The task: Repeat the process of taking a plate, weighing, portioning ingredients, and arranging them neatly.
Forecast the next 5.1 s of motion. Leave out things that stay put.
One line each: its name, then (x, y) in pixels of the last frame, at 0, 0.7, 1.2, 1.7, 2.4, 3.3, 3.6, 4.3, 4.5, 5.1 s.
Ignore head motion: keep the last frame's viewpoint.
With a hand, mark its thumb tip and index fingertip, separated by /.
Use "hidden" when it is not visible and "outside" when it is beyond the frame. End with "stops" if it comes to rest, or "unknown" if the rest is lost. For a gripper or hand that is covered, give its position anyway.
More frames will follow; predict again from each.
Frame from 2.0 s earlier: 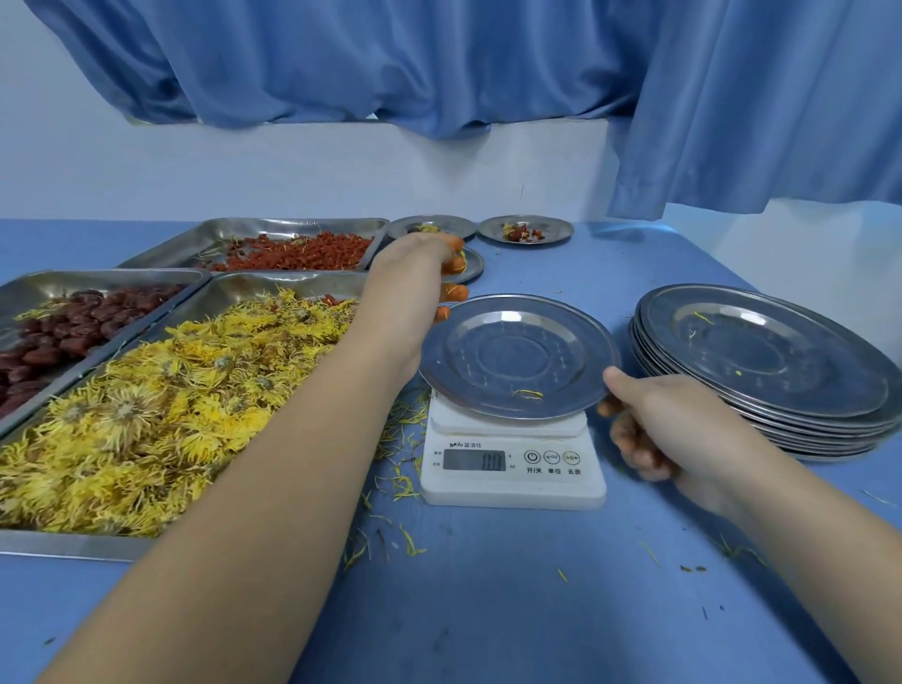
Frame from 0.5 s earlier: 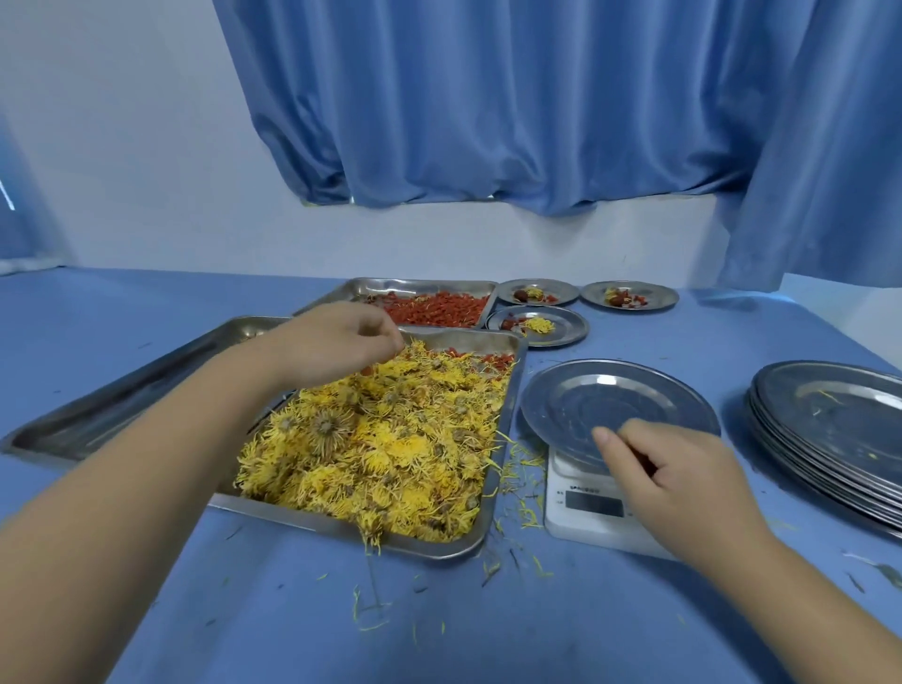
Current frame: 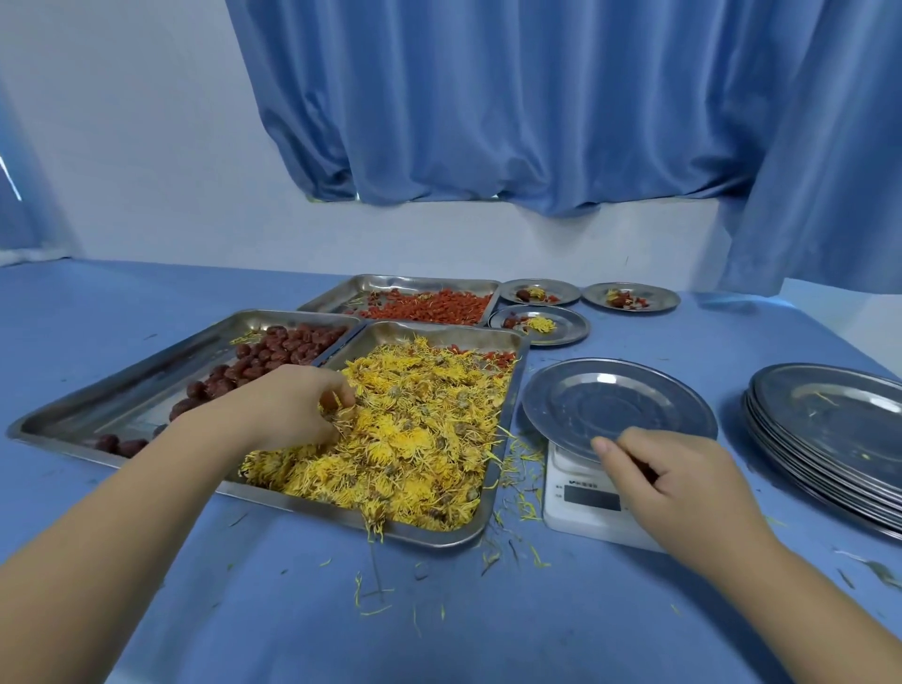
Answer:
dried chrysanthemum flower head: (333, 406) (524, 364) (609, 417) stops
dried red date: hidden hidden hidden hidden hidden (507, 347) (560, 397) (570, 405) stops
left hand: (340, 436)/(356, 405) (532, 365)/(521, 383) (621, 371)/(621, 373) (410, 314)/(419, 320) (266, 376)/(295, 367) (517, 361)/(535, 351) (561, 408)/(586, 391) (435, 285)/(440, 286) (445, 298)/(447, 301) (457, 320)/(466, 335)
right hand: (599, 442)/(655, 484) (636, 414)/(686, 462) (650, 411)/(694, 462) (527, 401)/(520, 405) (513, 419)/(508, 435) (712, 353)/(672, 374) (720, 348)/(679, 371) (582, 296)/(578, 314) stops

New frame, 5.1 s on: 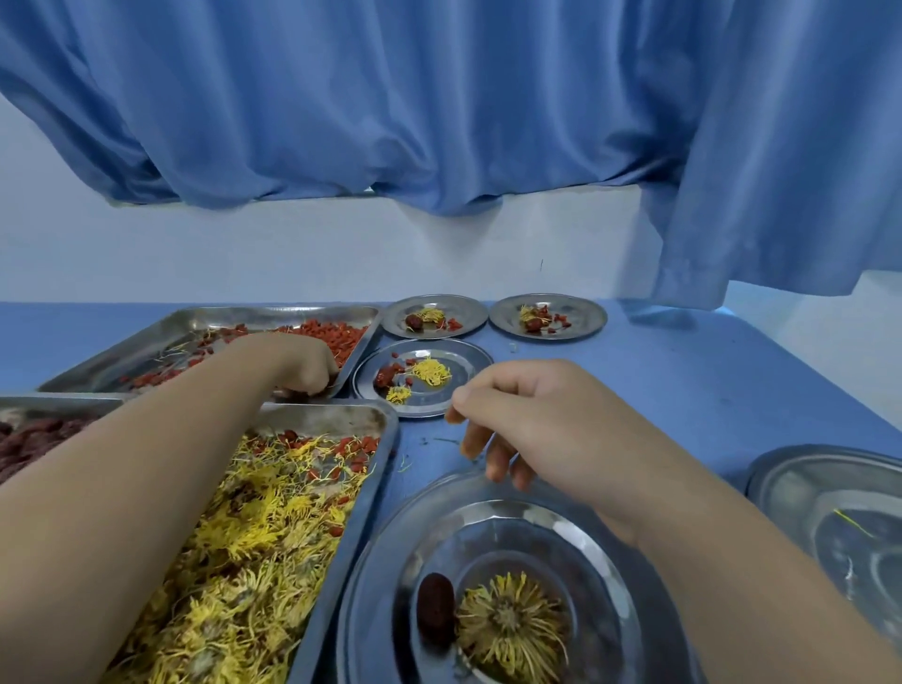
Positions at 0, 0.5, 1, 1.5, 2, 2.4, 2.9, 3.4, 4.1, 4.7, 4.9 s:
pinch of red goji berries: hidden (312, 374) (301, 357) (294, 347) (410, 393) (494, 504) (495, 532) stops
left hand: (303, 381)/(318, 402) (304, 381)/(317, 377) (287, 365)/(313, 362) (288, 358)/(308, 358) (414, 411)/(433, 401) (486, 503)/(544, 489) (515, 506)/(527, 501) (514, 452)/(519, 485) (495, 538)/(531, 518) (502, 534)/(524, 528) (523, 521)/(535, 523)
right hand: (451, 389)/(446, 424) (464, 381)/(461, 419) (474, 374)/(470, 413) (476, 376)/(481, 411) (537, 327)/(537, 363) (553, 342)/(553, 377) (551, 362)/(552, 393) (550, 421)/(556, 439) (551, 437)/(563, 448) (546, 434)/(552, 434) (546, 437)/(552, 436)

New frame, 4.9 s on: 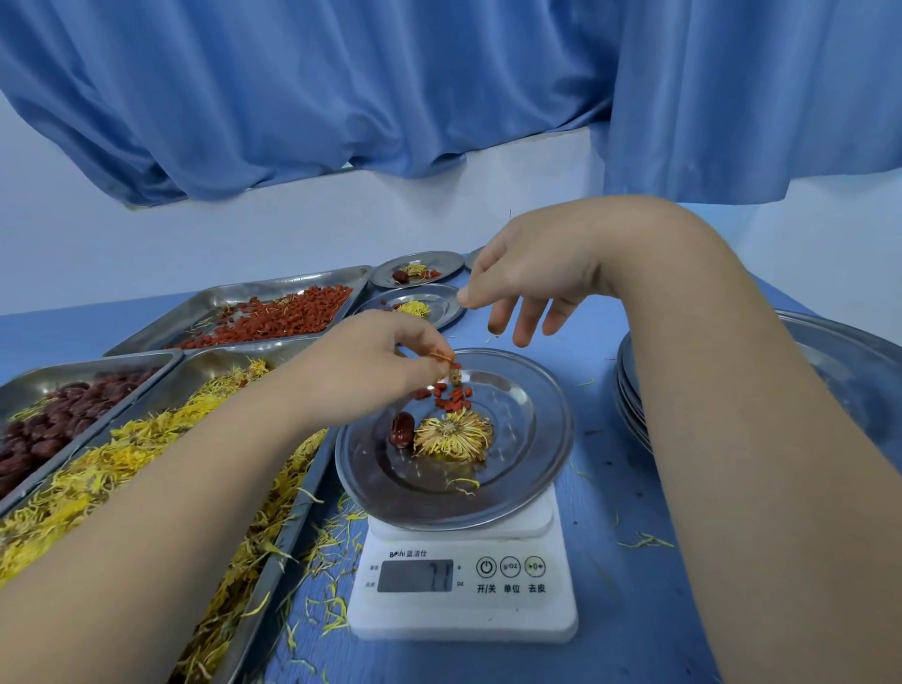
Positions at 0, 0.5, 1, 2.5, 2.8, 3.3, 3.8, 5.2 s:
round steel plate: (455, 436) (455, 436) (455, 436) (455, 436) (455, 436) (465, 428) (463, 342) (522, 302)
dried chrysanthemum flower head: (452, 434) (452, 434) (452, 434) (452, 434) (452, 434) (452, 434) (451, 352) (519, 306)
dried red date: (403, 429) (403, 429) (403, 429) (403, 429) (403, 429) (403, 429) (404, 344) (501, 296)
pinch of red goji berries: (451, 396) (451, 396) (451, 396) (451, 396) (451, 396) (451, 396) (446, 327) (532, 292)
left hand: (450, 361)/(460, 362) (426, 377)/(421, 367) (415, 333)/(434, 350) (375, 309)/(393, 322) (372, 308)/(400, 327) (371, 320)/(393, 322) (302, 291)/(321, 282) (337, 298)/(359, 302)
right hand: (453, 296)/(467, 304) (442, 316)/(458, 321) (445, 317)/(460, 318) (457, 357)/(427, 362) (484, 353)/(466, 363) (552, 435)/(578, 451) (539, 354)/(549, 352) (544, 350)/(532, 334)

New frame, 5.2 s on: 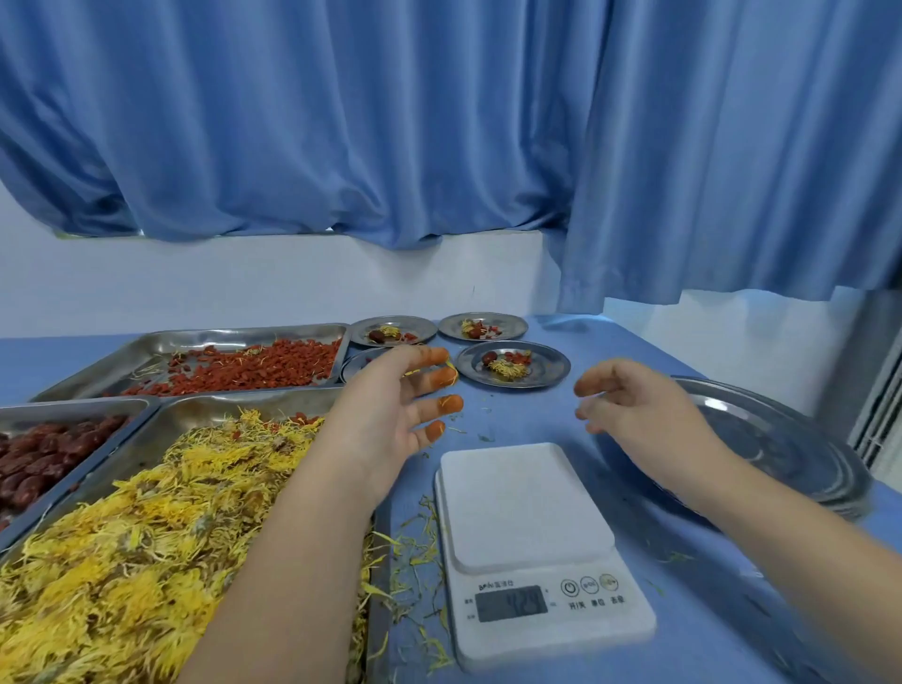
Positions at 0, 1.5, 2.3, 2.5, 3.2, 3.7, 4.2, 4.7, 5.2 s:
round steel plate: (754, 440) (735, 419) (745, 427) (745, 423) (740, 434) (747, 411) (729, 404) (540, 463) (533, 480)
left hand: (432, 350)/(452, 354) (480, 374)/(502, 380) (480, 375)/(499, 382) (478, 373)/(500, 383) (476, 373)/(498, 384) (478, 375)/(500, 385) (475, 375)/(496, 382) (412, 355)/(430, 352) (422, 360)/(440, 360)
right hand: (585, 403)/(578, 390) (705, 440)/(713, 445) (716, 464)/(713, 471) (730, 453)/(724, 466) (708, 481)/(710, 470) (744, 436)/(731, 428) (772, 425)/(750, 417) (609, 510)/(604, 525) (570, 553)/(577, 553)

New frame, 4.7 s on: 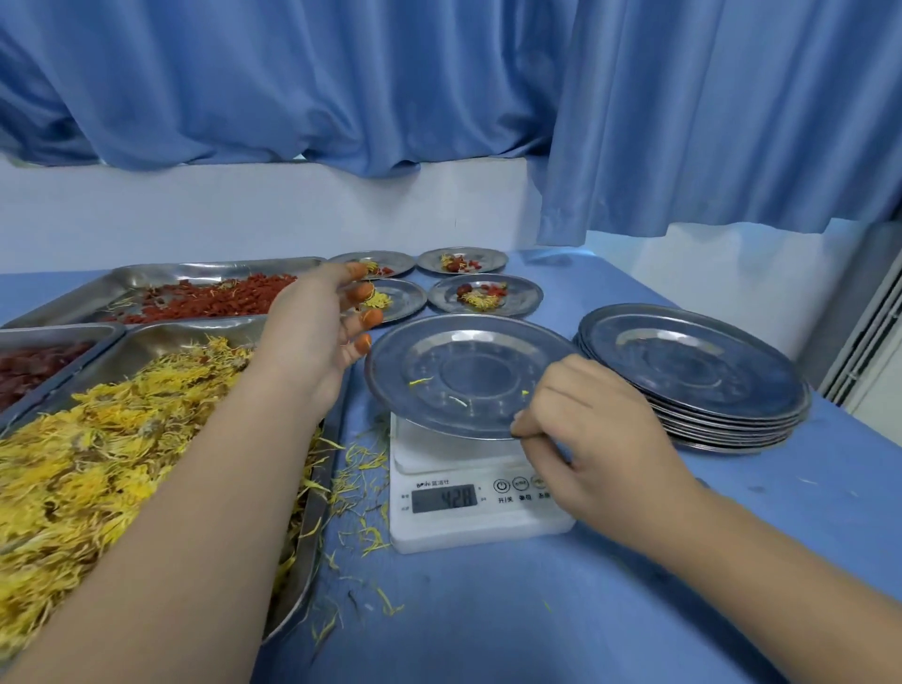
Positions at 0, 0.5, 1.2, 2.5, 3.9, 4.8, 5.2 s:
loose yellow chrysanthemum clump: hidden hidden hidden hidden (183, 483) (106, 426) (114, 409)
left hand: (353, 271)/(370, 267) (362, 275)/(380, 275) (367, 280)/(385, 277) (390, 311)/(416, 309) (199, 505)/(220, 449) (119, 435)/(138, 409) (104, 406)/(143, 382)
right hand: (536, 414)/(528, 426) (495, 452)/(503, 452) (549, 511)/(521, 478) (552, 444)/(557, 453) (451, 497)/(423, 512) (457, 492)/(428, 515) (456, 488)/(428, 512)

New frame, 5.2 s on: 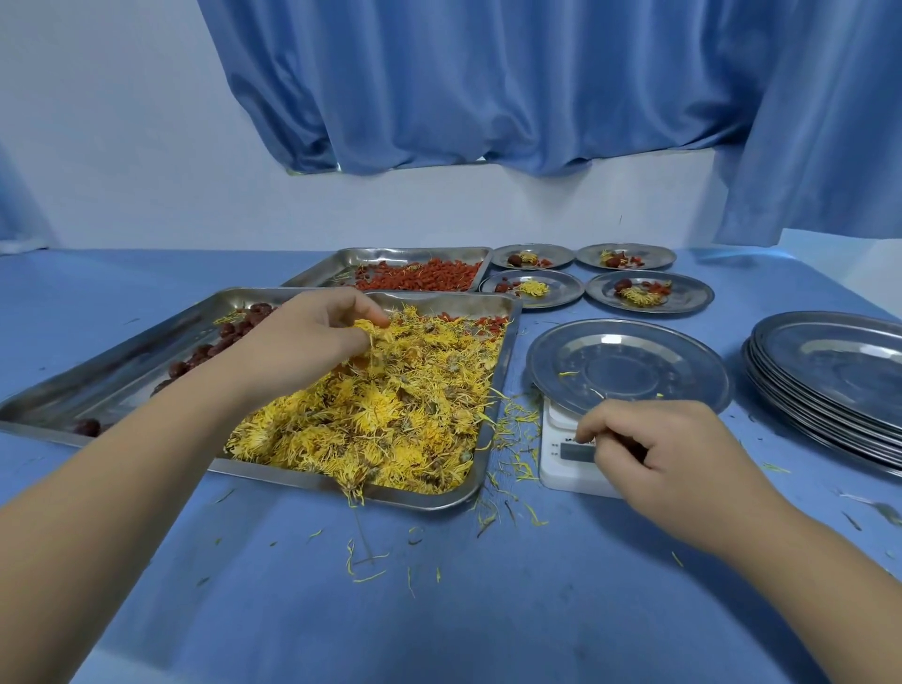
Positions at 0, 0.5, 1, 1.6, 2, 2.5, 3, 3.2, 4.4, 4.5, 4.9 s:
loose yellow chrysanthemum clump: (374, 338) (362, 332) (364, 369) (483, 324) (622, 347) (609, 375) stops
dried red date: hidden hidden hidden hidden hidden hidden hidden hidden (460, 330) (513, 341) (563, 369)
left hand: (369, 336)/(394, 322) (359, 308)/(389, 317) (379, 347)/(365, 362) (493, 295)/(491, 323) (639, 336)/(633, 342) (574, 303)/(588, 315) (293, 269)/(301, 286) (252, 309)/(256, 320) (456, 317)/(474, 315) (512, 328)/(531, 327) (576, 335)/(578, 332)
right hand: (605, 442)/(580, 452) (605, 449)/(578, 454) (606, 445)/(581, 453) (662, 394)/(635, 395) (724, 363)/(695, 365) (671, 385)/(642, 387) (479, 385)/(457, 378) (485, 408)/(466, 404) (626, 338)/(612, 318) (655, 333)/(645, 309) (652, 318)/(640, 294)

